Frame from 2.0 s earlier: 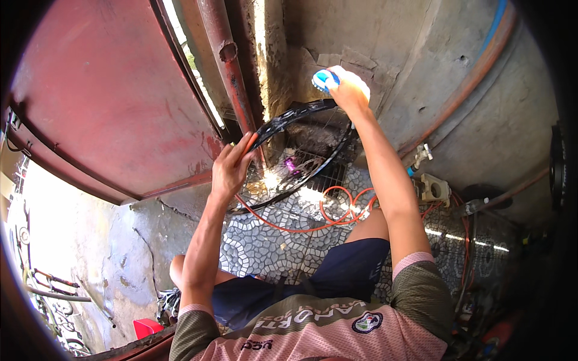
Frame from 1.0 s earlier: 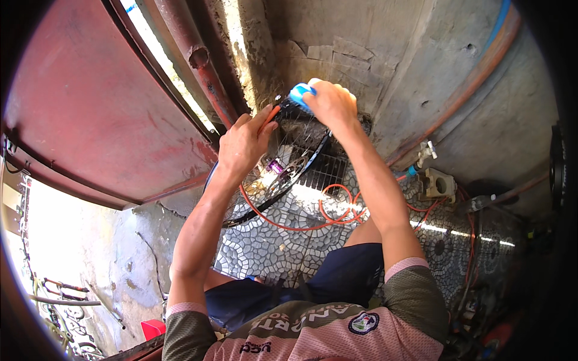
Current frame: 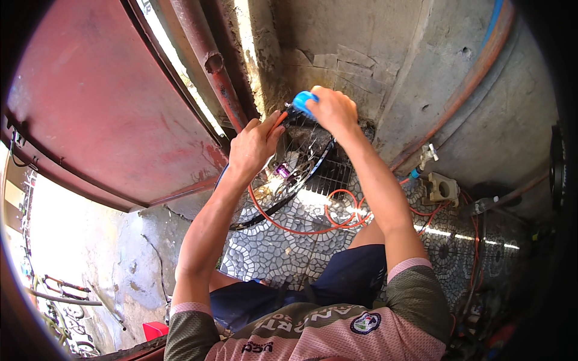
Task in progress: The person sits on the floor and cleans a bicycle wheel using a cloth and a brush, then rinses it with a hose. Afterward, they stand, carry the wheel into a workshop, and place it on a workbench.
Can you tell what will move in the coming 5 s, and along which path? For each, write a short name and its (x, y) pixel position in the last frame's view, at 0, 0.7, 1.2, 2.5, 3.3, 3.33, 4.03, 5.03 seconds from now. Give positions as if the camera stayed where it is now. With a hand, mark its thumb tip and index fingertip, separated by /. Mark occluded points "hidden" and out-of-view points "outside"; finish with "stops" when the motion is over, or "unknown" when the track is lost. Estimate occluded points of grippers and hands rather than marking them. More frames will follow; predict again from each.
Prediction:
black bicycle wheel with purple hub: (282, 170) (283, 168) (282, 167) (278, 172) (276, 176) (274, 176) (261, 177) (274, 159)
blue scrub brush: (306, 102) (296, 95) (318, 86) (325, 103) (299, 110) (307, 109) (345, 182) (301, 174)
orange water hose: (330, 225) (330, 227) (325, 229) (329, 226) (324, 226) (323, 226) (322, 228) (345, 170)
left hand: (281, 130)/(276, 112) (287, 136)/(285, 115) (234, 183)/(225, 163) (269, 143)/(265, 123) (263, 144)/(260, 123) (258, 147)/(256, 126) (230, 159)/(225, 139) (271, 159)/(269, 167)
right hand: (313, 103)/(318, 101) (301, 89)/(302, 85) (324, 85)/(326, 78) (324, 100)/(325, 97) (303, 110)/(307, 104) (310, 108)/(314, 104) (350, 176)/(355, 176) (289, 180)/(288, 189)

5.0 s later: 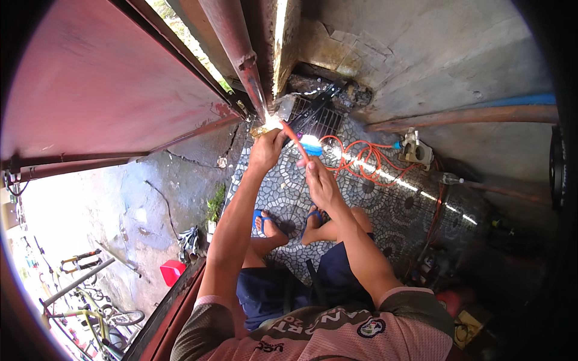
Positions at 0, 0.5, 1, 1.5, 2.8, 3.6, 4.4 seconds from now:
black bicycle wheel with purple hub: (287, 132) (275, 149) (288, 145) (276, 153) (268, 149) (254, 177) (261, 160)
orange water hose: (348, 161) (363, 162) (371, 151) (362, 157) (360, 164) (349, 174) (359, 172)
left hand: (286, 134)/(282, 136) (295, 118)/(282, 129) (308, 121)/(297, 134) (287, 142)/(278, 133) (272, 149)/(258, 129) (268, 177)/(255, 164) (252, 195)/(232, 183)
right hand: (306, 164)/(302, 166) (322, 175)/(319, 171) (357, 140)/(354, 141) (330, 168)/(327, 167) (301, 191)/(298, 190) (296, 195)/(296, 195) (294, 197)/(296, 194)

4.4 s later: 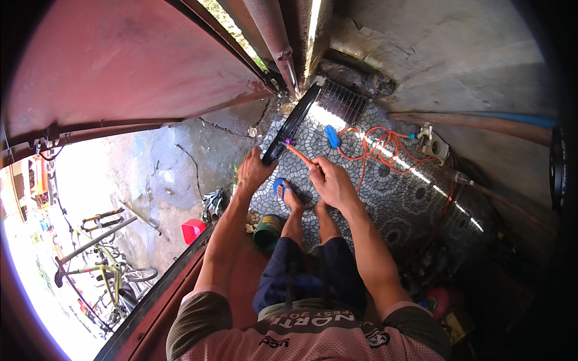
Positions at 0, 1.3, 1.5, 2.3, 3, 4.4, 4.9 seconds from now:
black bicycle wheel with purple hub: (286, 134) (281, 144) (282, 141) (287, 146) (283, 152) (251, 179) (177, 179)
orange water hose: (366, 152) (364, 146) (364, 148) (376, 153) (387, 152) (367, 145) (367, 145)
left hand: (276, 163)/(259, 152) (258, 190)/(244, 177) (284, 162)/(270, 144) (270, 186)/(259, 175) (270, 197)/(256, 186) (253, 181)/(240, 167) (238, 275)/(256, 282)
right hand: (311, 166)/(313, 164) (309, 158)/(313, 156) (295, 167)/(299, 165) (397, 126)/(402, 121) (426, 135)/(428, 133) (282, 177)/(274, 164) (173, 173)/(176, 163)

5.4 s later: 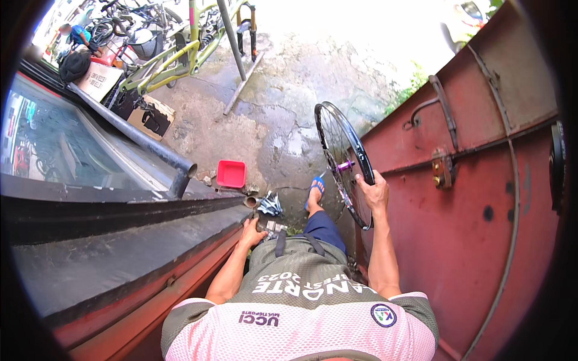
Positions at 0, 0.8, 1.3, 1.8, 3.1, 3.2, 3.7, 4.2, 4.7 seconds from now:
black bicycle wheel with purple hub: (343, 166) (265, 73) (265, 73) (254, 69) (294, 36) (293, 36) (279, 50) (255, 79) (262, 72)
white and dark patterned cloth: (269, 205) (269, 205) (269, 205) (269, 205) (64, 80) (65, 77) (98, 72) stops
red metal door: (456, 199) (456, 199) (456, 199) (456, 199) (456, 199) (456, 199) (456, 199) (483, 205) (471, 203)
left hand: (265, 230)/(256, 219) (252, 158)/(265, 167) (289, 153)/(292, 162) (272, 190)/(276, 201) (74, 34)/(52, 43) (84, 24)/(67, 25) (297, 126)/(306, 130) (391, 116)/(413, 125) (379, 112)/(395, 130)
right hand: (356, 173)/(364, 178) (280, 65)/(283, 60) (267, 61)/(268, 54) (256, 43)/(255, 43) (300, 31)/(301, 29) (300, 31)/(301, 29) (280, 43)/(278, 42) (261, 63)/(254, 65) (260, 68)/(256, 67)

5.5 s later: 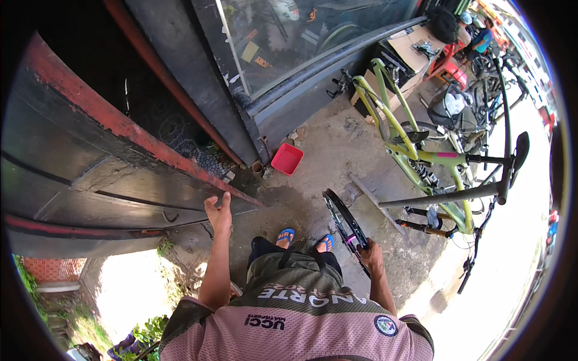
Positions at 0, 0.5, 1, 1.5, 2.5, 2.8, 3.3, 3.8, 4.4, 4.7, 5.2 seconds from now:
black bicycle wheel with purple hub: (349, 235) (354, 268) (349, 291) (337, 320) (386, 338) (388, 346) (416, 337) (463, 302) (487, 269) (497, 242) (508, 208)
red metal door: (108, 171) (128, 145) (140, 120) (168, 95) hidden hidden hidden hidden hidden hidden hidden
left hand: (227, 194)/(216, 199) (168, 145)/(138, 161) (163, 104)/(131, 129) (167, 111)/(138, 126) (462, 278)/(458, 297) (452, 314)/(448, 308) (466, 279)/(457, 277) (452, 267)/(441, 267) (511, 202)/(508, 201) (489, 218)/(485, 215) (496, 199)/(492, 200)
right hand: (356, 245)/(363, 245) (361, 272)/(367, 272) (357, 299)/(361, 300) (351, 326)/(352, 328) (385, 346)/(381, 349) (388, 351)/(384, 354) (413, 344)/(409, 347) (463, 305)/(460, 307) (488, 272)/(487, 275) (497, 251)/(496, 253) (510, 212)/(509, 214)

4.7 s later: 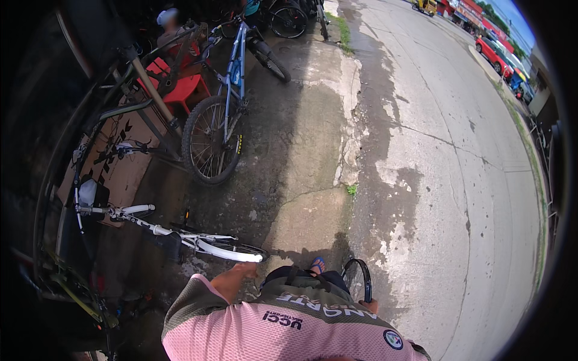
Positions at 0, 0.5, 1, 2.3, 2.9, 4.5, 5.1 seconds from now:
black bicycle wheel with purple hub: (357, 284) (375, 190) (363, 100) (281, 14) (253, 15) (203, 13) (198, 9)
left hand: (259, 275)/(256, 270) (291, 218)/(287, 223) (291, 100)/(288, 105) (278, 53)/(277, 56) (264, 45)/(265, 46) (194, 35)/(195, 36) (187, 27)/(186, 28)
right hand: (360, 303)/(363, 305) (382, 196)/(386, 197) (370, 96)/(376, 101) (289, 12)/(291, 12) (255, 14)/(256, 15) (205, 11)/(207, 12) (200, 8)/(202, 8)

